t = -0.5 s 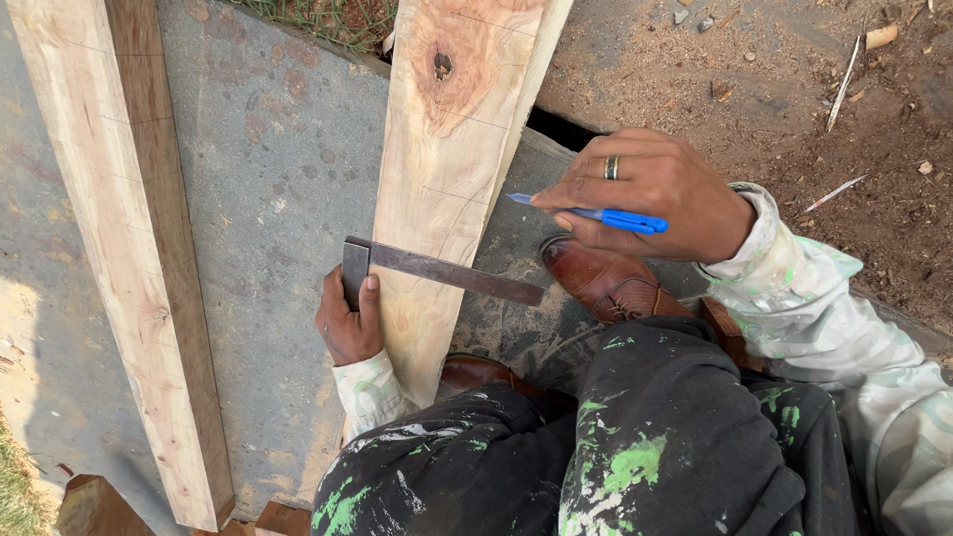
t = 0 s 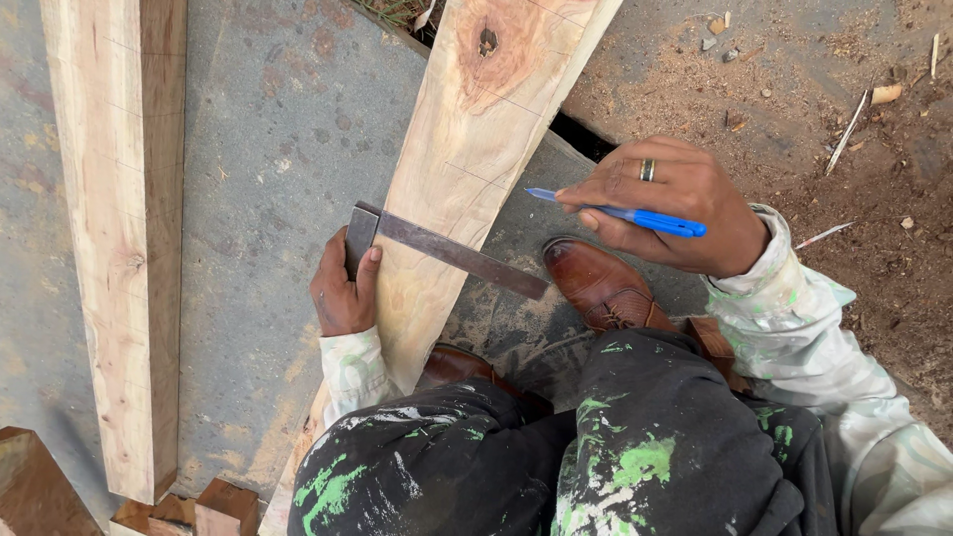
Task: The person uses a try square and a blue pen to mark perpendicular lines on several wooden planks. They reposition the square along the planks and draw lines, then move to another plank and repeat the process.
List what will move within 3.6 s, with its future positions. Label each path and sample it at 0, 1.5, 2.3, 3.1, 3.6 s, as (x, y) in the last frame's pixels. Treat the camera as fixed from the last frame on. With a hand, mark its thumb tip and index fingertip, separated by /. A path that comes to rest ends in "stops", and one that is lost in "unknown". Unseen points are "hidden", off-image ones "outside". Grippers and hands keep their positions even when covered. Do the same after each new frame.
metal try square: (435, 249) (423, 233) (422, 232) (436, 266) (424, 283)
blue pen: (625, 214) (505, 266) (509, 264) (595, 263) (605, 240)
left hand: (376, 247)/(350, 228) (385, 242)/(358, 223) (386, 242)/(358, 223) (382, 263)/(356, 254) (371, 279)/(348, 273)
right hand: (580, 220)/(566, 200) (503, 274)/(474, 246) (510, 273)/(484, 246) (577, 278)/(553, 253) (581, 253)/(564, 236)

